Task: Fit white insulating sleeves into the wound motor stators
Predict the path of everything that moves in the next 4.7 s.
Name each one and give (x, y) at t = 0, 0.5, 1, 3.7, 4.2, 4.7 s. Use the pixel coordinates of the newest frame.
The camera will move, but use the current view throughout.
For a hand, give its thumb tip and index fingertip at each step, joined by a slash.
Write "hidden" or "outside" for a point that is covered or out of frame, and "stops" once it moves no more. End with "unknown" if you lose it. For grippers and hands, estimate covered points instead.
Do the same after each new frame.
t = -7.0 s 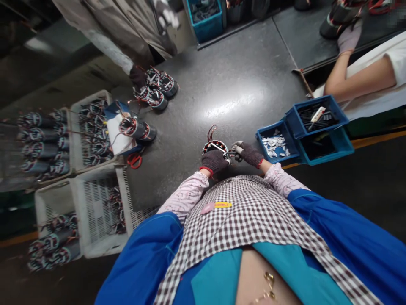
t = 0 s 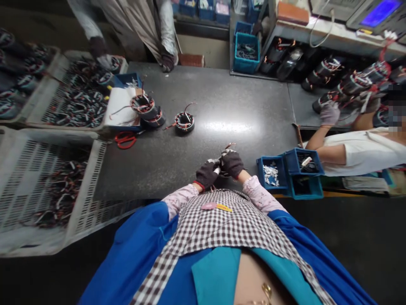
wound motor stator with lead wires: (220, 168) (225, 162) (240, 166) (199, 137) (204, 89) (204, 89)
left hand: (219, 169)/(220, 164) (223, 163)/(218, 155) (223, 166)/(223, 153) (198, 145)/(195, 138) (220, 180)/(223, 175) (220, 175)/(225, 174)
right hand: (223, 159)/(223, 159) (220, 160)/(220, 160) (228, 166)/(226, 166) (246, 178)/(245, 177) (229, 179)/(228, 168) (220, 167)/(221, 166)

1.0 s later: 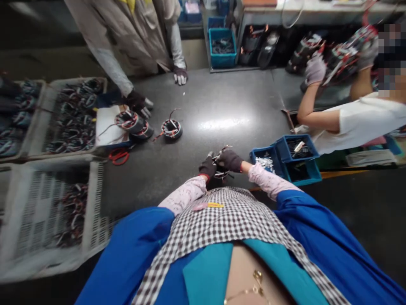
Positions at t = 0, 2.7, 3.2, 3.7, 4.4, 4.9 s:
wound motor stator with lead wires: (219, 166) (178, 143) (169, 96) stops
left hand: (214, 165)/(212, 152) (186, 148)/(183, 142) (213, 180)/(216, 174) (212, 175)/(217, 173) (211, 177)/(213, 169) (210, 174)/(214, 169)
right hand: (217, 165)/(216, 165) (237, 174)/(237, 173) (222, 177)/(220, 166) (210, 167)/(211, 165) (211, 165)/(211, 164) (212, 154)/(213, 157)

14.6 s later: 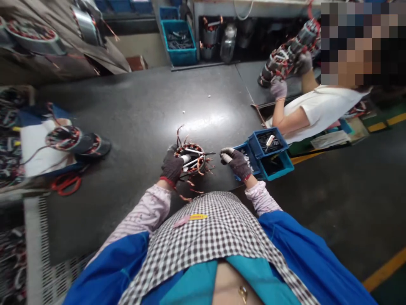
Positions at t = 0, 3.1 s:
right hand: (219, 153)/(220, 153) (252, 159)/(255, 158)

